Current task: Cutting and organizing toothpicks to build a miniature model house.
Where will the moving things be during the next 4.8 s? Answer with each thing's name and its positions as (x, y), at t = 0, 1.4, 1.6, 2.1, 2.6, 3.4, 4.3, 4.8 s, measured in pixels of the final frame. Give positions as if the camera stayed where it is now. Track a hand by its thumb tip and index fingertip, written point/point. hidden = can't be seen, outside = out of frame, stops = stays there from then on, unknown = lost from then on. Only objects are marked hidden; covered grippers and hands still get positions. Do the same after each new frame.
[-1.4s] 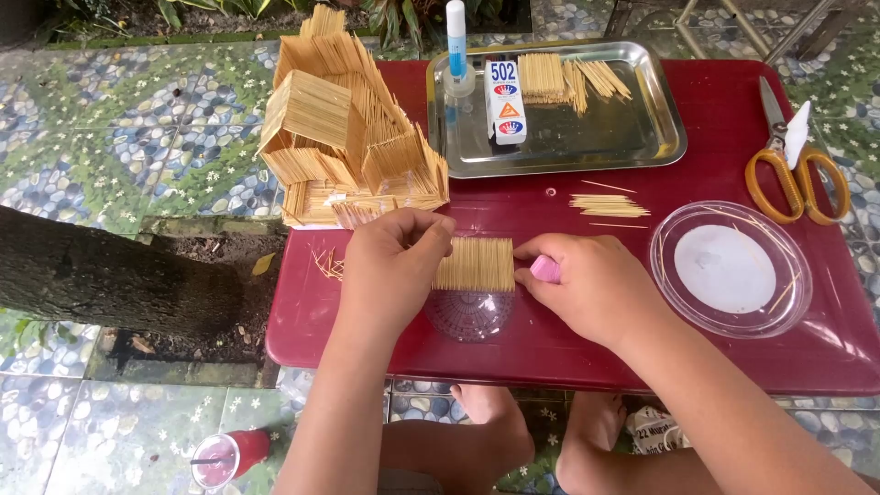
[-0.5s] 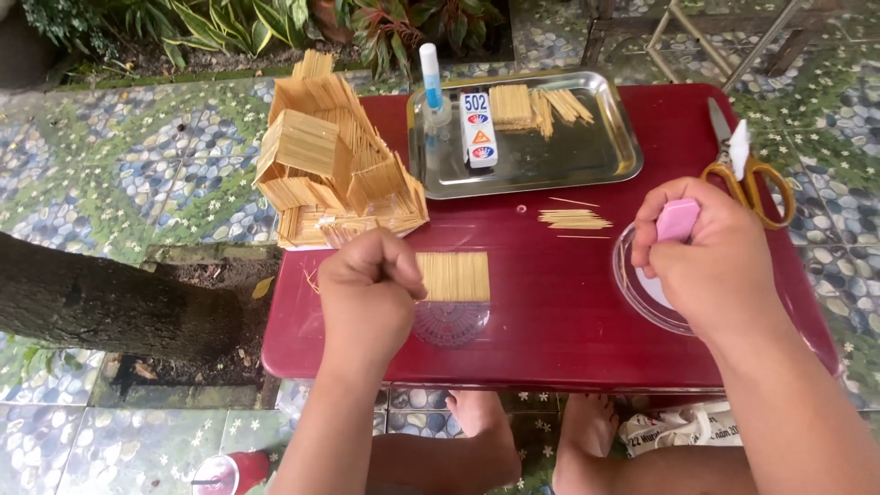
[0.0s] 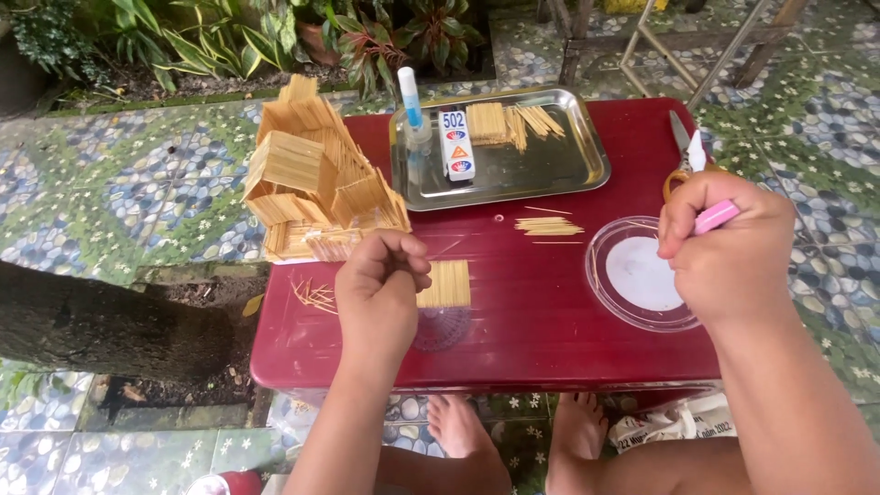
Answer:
pink eraser: (715, 216) (743, 167) (744, 165) (719, 172) (701, 191) (702, 188) (706, 185) (711, 183)
bunch of loose toothpicks: (547, 226) (558, 229) (560, 231) (570, 229) (577, 233) hidden (589, 231) (589, 231)
left hand: (397, 288)/(421, 257) (532, 245)/(529, 234) (526, 239)/(527, 241) (524, 231)/(521, 238) (528, 231)/(525, 239) (578, 262)/(584, 259) (606, 260)/(614, 252) (665, 275)/(665, 256)
right hand: (676, 247)/(677, 244) (730, 177)/(713, 179) (731, 174)/(714, 177) (692, 181)/(682, 179) (680, 214)/(678, 215) (682, 206)/(678, 213) (684, 200)/(681, 210) (691, 201)/(687, 207)

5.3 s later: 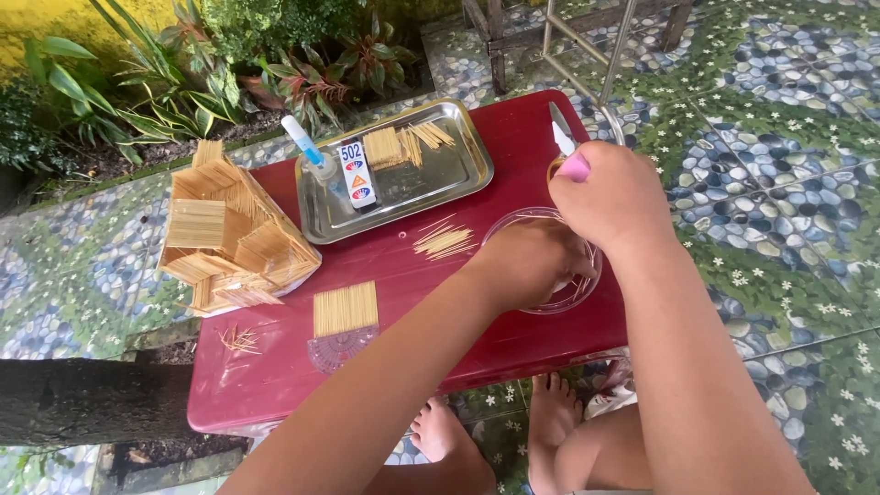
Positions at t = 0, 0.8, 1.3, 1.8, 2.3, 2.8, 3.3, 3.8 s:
left hand: (567, 275)/(588, 280) (527, 226)/(527, 218) (527, 216)/(531, 213) (553, 237)/(552, 228) (522, 229)/(523, 218) (513, 216)/(519, 207) (445, 260)/(434, 226) (434, 244)/(433, 241)

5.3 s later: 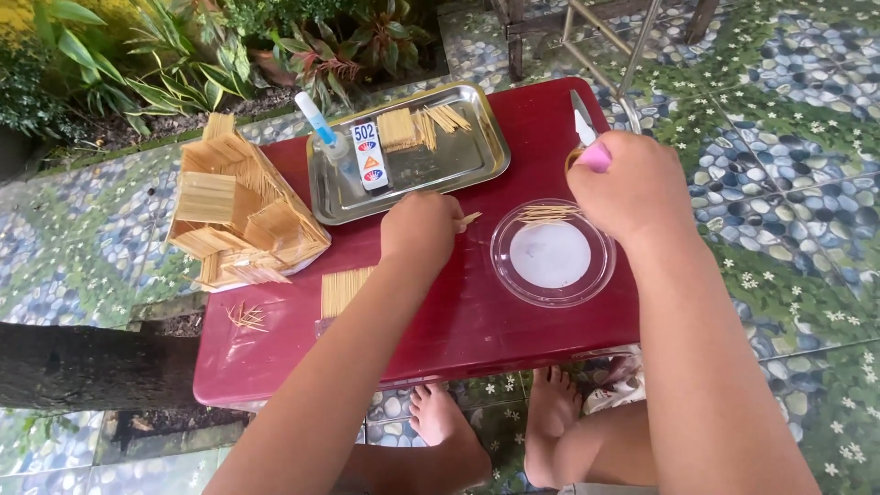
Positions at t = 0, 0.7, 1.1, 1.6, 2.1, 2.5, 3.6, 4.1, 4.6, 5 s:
bunch of loose toothpicks: (467, 220) (564, 213) (547, 218) stops
left hand: (458, 228)/(455, 223) (532, 221)/(538, 226) (471, 229)/(460, 215) (452, 229)/(446, 224) (506, 218)/(513, 215) (458, 232)/(450, 222) (459, 234)/(454, 220) (446, 226)/(444, 230) (502, 210)/(507, 207) (450, 237)/(453, 233)

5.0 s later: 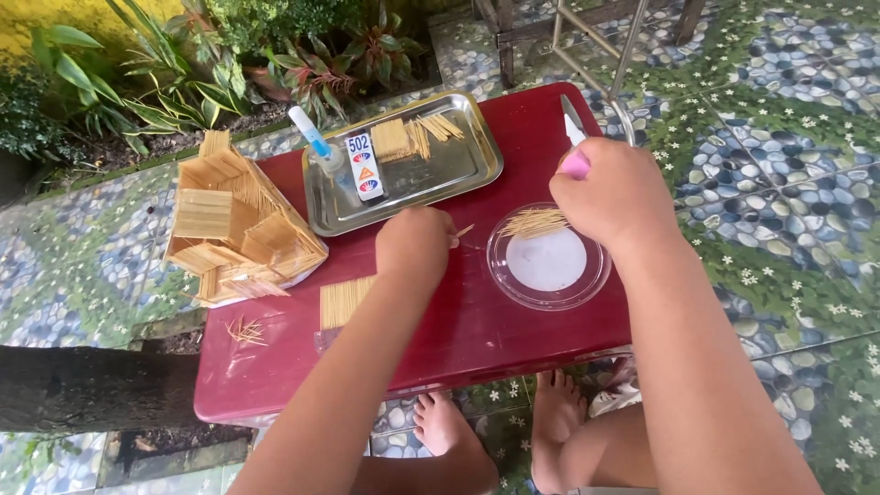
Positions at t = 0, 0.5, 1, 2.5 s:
left hand: (445, 243)/(448, 239) (465, 227)/(443, 230) (456, 222)/(458, 222) (517, 230)/(527, 218)

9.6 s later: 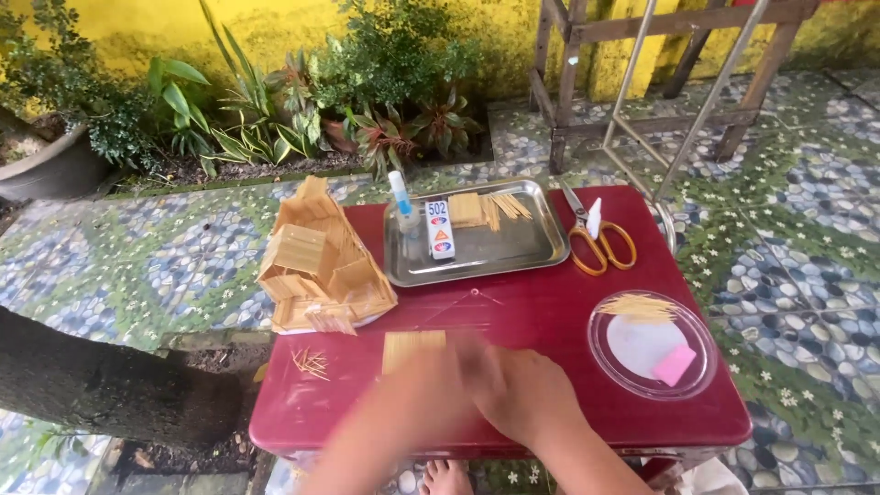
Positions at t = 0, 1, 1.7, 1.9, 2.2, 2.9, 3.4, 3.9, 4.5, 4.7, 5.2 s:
white 502 glue box: (440, 230) (620, 256) (641, 272) (633, 272) stops
blue and white glue stick: (399, 193) (399, 193) (399, 193) (399, 193) (399, 193) (411, 202) (449, 175) (562, 283) stops
small clear plastic bottle: (407, 223) (407, 223) (407, 223) (407, 223) (407, 223) (407, 223) (407, 223) (407, 223) (502, 225) (540, 226) (657, 228)
left hand: (508, 330)/(453, 317) (598, 282)/(594, 254) (618, 278)/(625, 249) (530, 223)/(524, 206) (466, 200)/(442, 197) (409, 180)/(390, 155) (435, 189)/(444, 166) (568, 304)/(557, 260) (417, 217)/(423, 210) (419, 231)/(417, 225) (645, 236)/(637, 236)

